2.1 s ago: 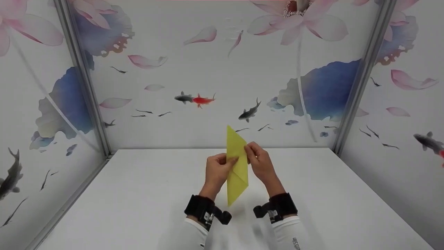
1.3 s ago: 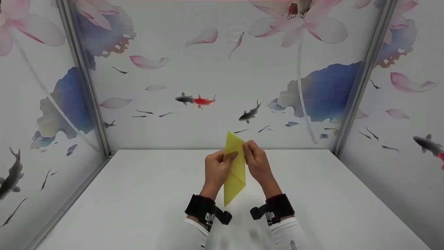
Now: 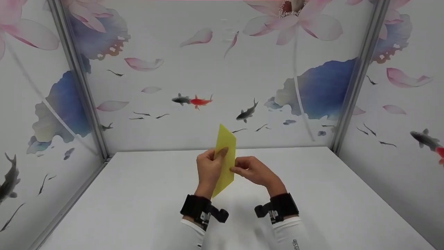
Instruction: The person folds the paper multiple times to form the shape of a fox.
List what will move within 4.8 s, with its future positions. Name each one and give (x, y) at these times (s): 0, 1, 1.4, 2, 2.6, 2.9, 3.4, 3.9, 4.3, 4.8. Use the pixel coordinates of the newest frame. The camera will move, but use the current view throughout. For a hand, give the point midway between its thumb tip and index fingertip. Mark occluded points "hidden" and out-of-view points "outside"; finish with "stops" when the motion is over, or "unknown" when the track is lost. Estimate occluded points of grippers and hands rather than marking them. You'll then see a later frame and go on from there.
yellow folded paper: (225, 159) (224, 160) (228, 168) (230, 177) (235, 192) (237, 196) (232, 196) (237, 195) stops
left hand: (231, 151) (229, 152) (236, 161) (229, 180) (231, 186) (232, 191) (232, 183) (234, 198) stops
right hand: (233, 170) (239, 163) (244, 151) (251, 164) (260, 193) (261, 196) (267, 175) (258, 187) (260, 188) (259, 183)

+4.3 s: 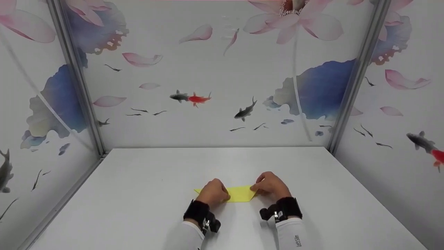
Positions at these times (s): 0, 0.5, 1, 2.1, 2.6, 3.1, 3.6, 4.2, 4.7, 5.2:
left hand: (231, 197) (232, 196) (233, 195) (229, 191) (228, 185) (229, 185) (228, 185) (229, 187) stops
right hand: (257, 187) (256, 182) (253, 185) (240, 197) (239, 204) (238, 206) stops

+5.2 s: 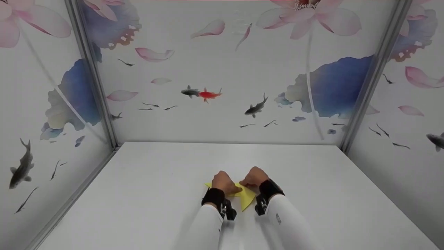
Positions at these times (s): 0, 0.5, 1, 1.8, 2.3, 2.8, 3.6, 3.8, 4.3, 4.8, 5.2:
right hand: (247, 185) (255, 189) (266, 194) (250, 186) (263, 195) (254, 189) (254, 190) (261, 194) (265, 198) (249, 190) (247, 190)

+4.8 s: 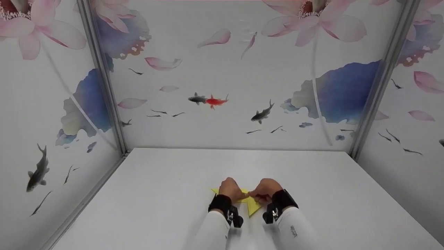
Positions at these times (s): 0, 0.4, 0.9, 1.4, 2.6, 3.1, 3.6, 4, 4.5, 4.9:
yellow folded paper: (248, 199) (248, 199) (248, 200) (241, 197) (241, 195) (239, 195) (240, 195) (242, 196) (246, 203) (247, 204)
left hand: (247, 193) (247, 193) (247, 194) (219, 177) (229, 181) (229, 185) (234, 191) (237, 194) (245, 203) (246, 208)

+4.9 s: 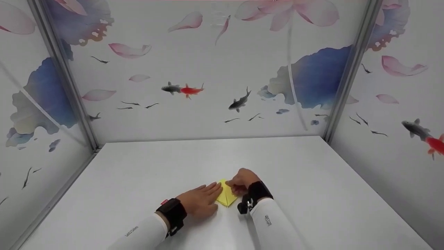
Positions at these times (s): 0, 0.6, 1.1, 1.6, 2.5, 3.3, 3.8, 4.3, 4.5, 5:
left hand: (225, 197) (225, 199) (226, 200) (219, 186) (223, 181) (215, 186) (210, 192) (206, 196) (206, 196) (211, 188)

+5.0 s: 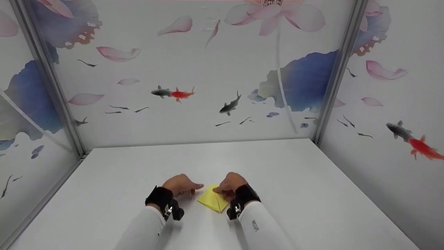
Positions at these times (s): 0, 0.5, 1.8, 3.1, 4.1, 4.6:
left hand: (202, 193) (214, 186) (204, 195) (208, 188) (204, 193) (196, 202)

